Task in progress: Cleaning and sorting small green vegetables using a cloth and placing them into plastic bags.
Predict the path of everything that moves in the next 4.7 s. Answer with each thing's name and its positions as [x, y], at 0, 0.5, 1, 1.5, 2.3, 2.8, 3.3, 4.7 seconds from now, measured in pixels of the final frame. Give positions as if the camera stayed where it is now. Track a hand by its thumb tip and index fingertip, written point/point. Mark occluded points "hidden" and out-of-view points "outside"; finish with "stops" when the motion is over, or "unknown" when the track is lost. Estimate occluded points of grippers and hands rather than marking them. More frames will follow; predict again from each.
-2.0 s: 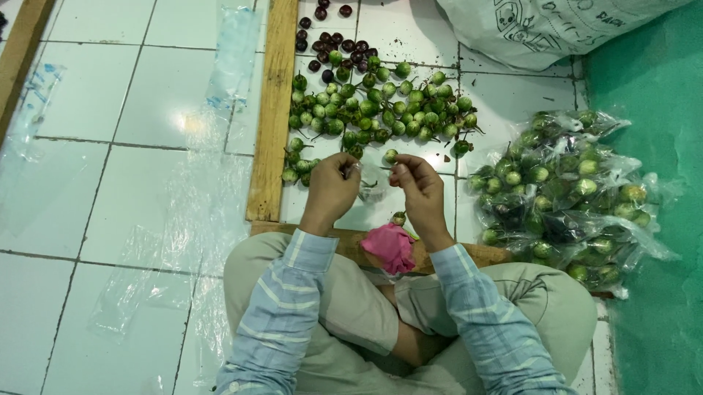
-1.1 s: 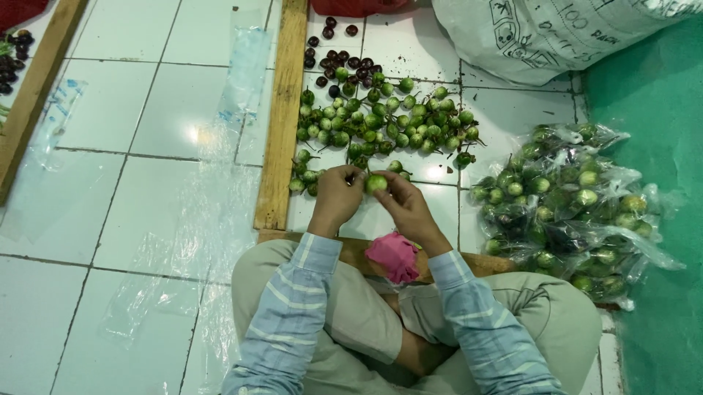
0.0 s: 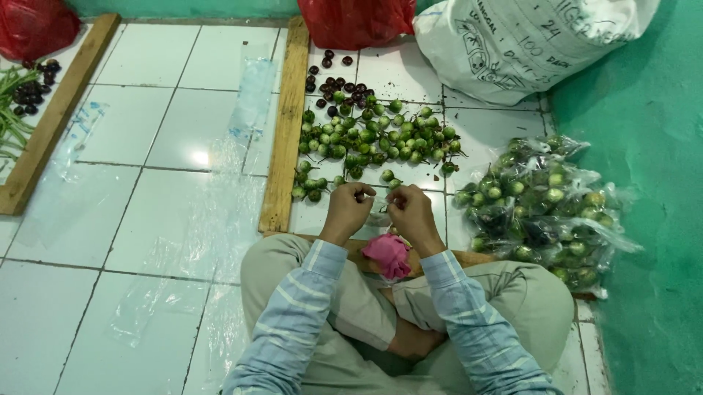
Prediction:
small clear plastic bag: [378, 211] [383, 226] [399, 232] [392, 233] [371, 268] [498, 264] [402, 235] [562, 228]
pale green round eggplant: [379, 217] [384, 236] [399, 243] [391, 250] [451, 256] [500, 261] hidden hidden
left hand: [369, 201]/[375, 196] [367, 206]/[379, 200] [376, 213]/[392, 203] [400, 227]/[387, 185] [379, 276]/[383, 276] [450, 260]/[460, 251] [398, 223]/[404, 213] [562, 210]/[555, 216]
right hand: [392, 207]/[388, 201] [401, 212]/[396, 205] [423, 206]/[413, 195] [395, 208]/[393, 205] [392, 256]/[379, 259] [428, 241]/[425, 237] [410, 232]/[403, 214] [563, 226]/[565, 225]

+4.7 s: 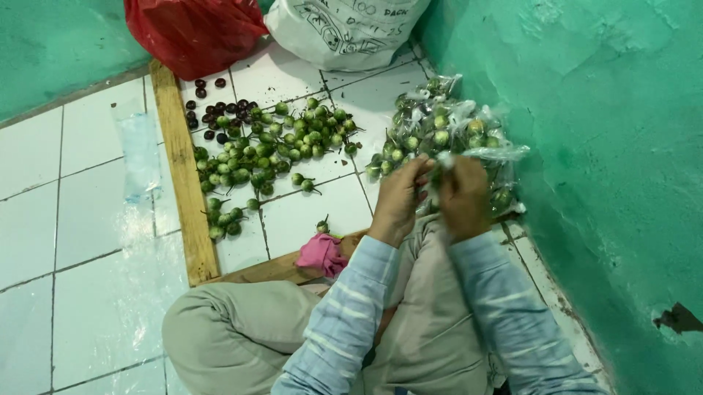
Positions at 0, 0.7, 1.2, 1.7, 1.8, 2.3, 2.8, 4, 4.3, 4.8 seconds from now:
small clear plastic bag: [439, 172] [488, 161] [489, 162] [480, 179] [480, 179] [479, 186] [466, 172] hidden hidden hidden
pink cloth: [321, 253] [321, 253] [321, 253] [321, 253] [321, 253] [321, 253] [321, 253] [306, 198] [322, 169] [318, 174]
left hand: [428, 157]/[432, 163] [351, 230]/[351, 225] [334, 236]/[334, 233] [328, 239]/[328, 236] [327, 239]/[328, 236] [322, 239]/[323, 236] [270, 227]/[270, 228] [267, 208]/[260, 211] [278, 186]/[278, 172] [291, 182]/[290, 171]
right hand: [442, 170]/[443, 168] [492, 151]/[492, 163] [492, 153]/[505, 160] [473, 175]/[502, 164] [472, 181]/[500, 163] [487, 181]/[495, 177] [452, 176]/[479, 159] [304, 208]/[303, 192] [318, 174]/[320, 168] [313, 177]/[317, 172]

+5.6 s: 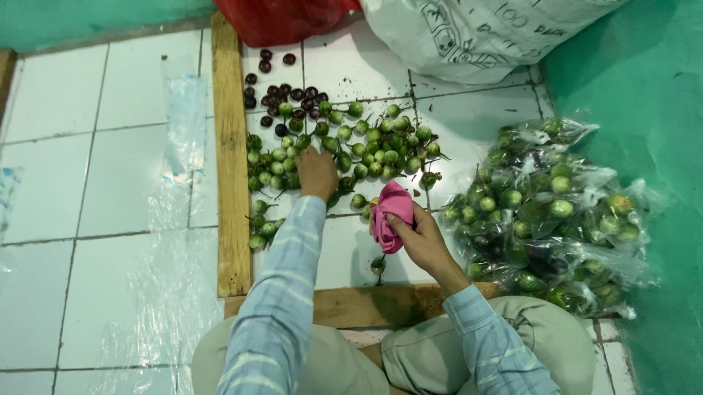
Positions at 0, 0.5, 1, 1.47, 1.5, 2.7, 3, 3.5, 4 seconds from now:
pink cloth: [391, 215] [388, 216] [417, 211] [376, 237] [376, 235] [395, 235] [400, 233] [391, 238] [404, 237]
dark green round eggplant: hidden [366, 218] [367, 232] hidden hidden [368, 249] [379, 241] [370, 249] [370, 250]
left hand: [331, 168]/[326, 165] [375, 216]/[378, 207] [347, 231]/[353, 225] [365, 234]/[371, 243] [365, 234]/[372, 245] [380, 260]/[339, 213] [380, 246]/[378, 231] [374, 252]/[367, 229] [356, 236]/[368, 227]
right hand: [388, 216]/[386, 211] [384, 228]/[392, 202] [440, 215]/[416, 238] [365, 257]/[366, 238] [365, 258]/[366, 238] [373, 248]/[376, 230] [392, 238]/[388, 235] [378, 249]/[375, 239] [401, 241]/[390, 247]

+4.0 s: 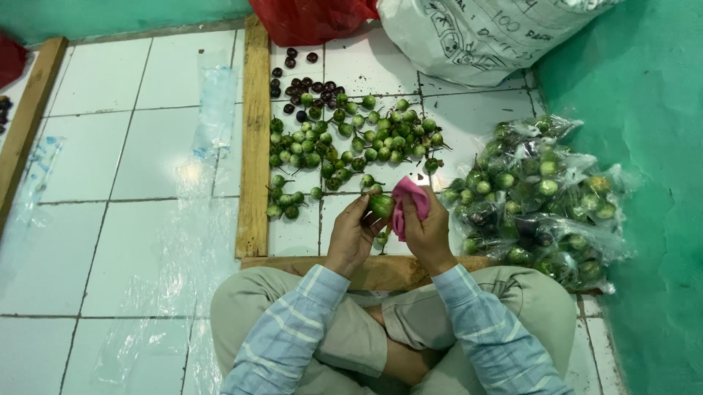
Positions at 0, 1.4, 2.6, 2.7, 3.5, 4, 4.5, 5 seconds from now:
pink cloth: [410, 204] [399, 205] [382, 212] [385, 211] [393, 210] [392, 216] [411, 210] [422, 222]
dark green round eggplant: [381, 205] [385, 231] [373, 227] [374, 228] [379, 223] [380, 230] [353, 224] [366, 238]
left hand: [369, 197]/[379, 191] [385, 218]/[393, 228] [377, 210]/[380, 206] [377, 206]/[380, 204] [383, 208]/[383, 200] [395, 227]/[387, 218] [359, 231]/[349, 227] [368, 235]/[349, 225]
right hand: [409, 192]/[399, 199] [389, 212]/[392, 197] [373, 215]/[381, 198] [378, 211]/[382, 197] [384, 204]/[386, 199] [378, 213]/[379, 206] [402, 198]/[404, 205] [418, 205]/[417, 218]

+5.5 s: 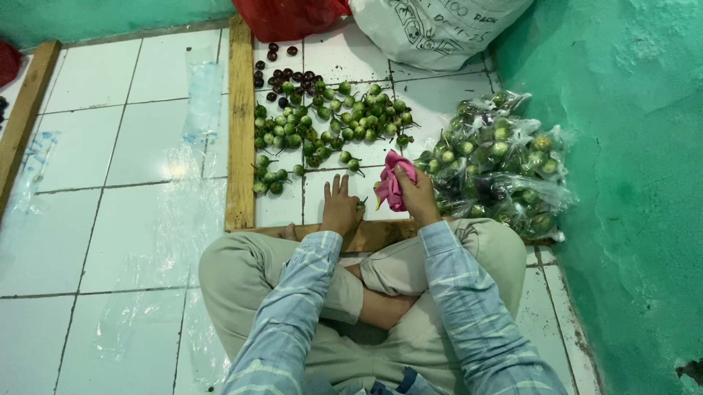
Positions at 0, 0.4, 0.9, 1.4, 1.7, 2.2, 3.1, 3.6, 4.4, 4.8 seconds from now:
pink cloth: [394, 180] [401, 173] [368, 189] [368, 184] [356, 195] [375, 180] [376, 196] [388, 189] [393, 172] [367, 168]
small green eggplant with stem: [359, 207] [359, 185] [361, 196] [363, 195] [349, 196] [356, 194] [353, 209] [356, 210] stops
small green eggplant with stem: [354, 165] [354, 165] [354, 165] [354, 165] [354, 165] [354, 165] [354, 165] [354, 165] [363, 165] [357, 180]
left hand: [362, 211]/[355, 203] [370, 187]/[357, 185] [359, 203]/[363, 192] [361, 199]/[360, 192] [349, 198]/[351, 199] [346, 194]/[349, 201] [352, 204]/[348, 208] [354, 185]/[347, 190] [362, 160]/[359, 158] [361, 182]/[363, 174]
right hand: [388, 165]/[391, 181] [431, 154]/[406, 168] [361, 192]/[366, 188] [368, 177]/[367, 183] [344, 199]/[350, 193] [366, 178]/[366, 175] [372, 203]/[378, 193] [381, 195]/[391, 186] [383, 175]/[403, 162] [360, 174]/[365, 156]

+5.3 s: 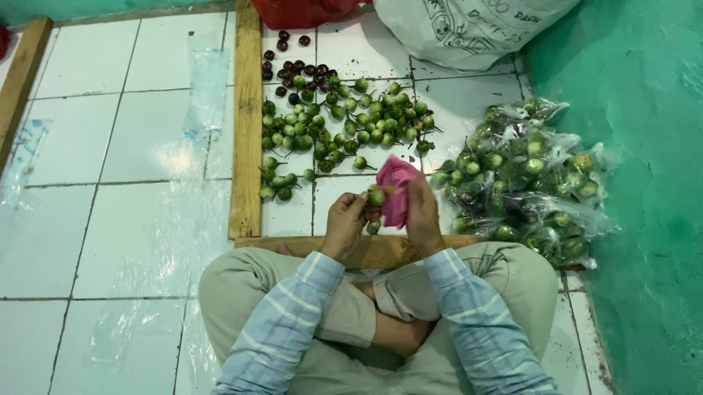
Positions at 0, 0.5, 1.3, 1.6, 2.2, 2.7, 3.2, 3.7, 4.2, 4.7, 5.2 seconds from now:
pink cloth: [397, 189] [403, 192] [392, 200] [408, 191] [397, 198] [375, 208] [390, 201] [398, 201] [396, 209] [391, 221] [388, 218]
small green eggplant with stem: [376, 196] [386, 205] [384, 205] [380, 200] [383, 206] [377, 209] [370, 211] [376, 214] [372, 225] stops
left hand: [367, 193]/[367, 202] [379, 199]/[377, 210] [384, 205]/[382, 199] [382, 203]/[375, 189] [379, 201]/[383, 197] [364, 200]/[369, 198] [388, 223]/[375, 191] [383, 221]/[377, 197] [372, 227]/[365, 222] [366, 227]/[360, 218] [359, 239]/[352, 230]
right hand: [409, 169]/[389, 175] [400, 183]/[393, 194] [385, 197]/[389, 199] [402, 180]/[395, 189] [388, 193]/[389, 201] [369, 207]/[371, 195] [371, 207]/[380, 185] [393, 197]/[394, 187] [387, 215]/[403, 200] [391, 241]/[397, 212] [389, 235]/[397, 208]

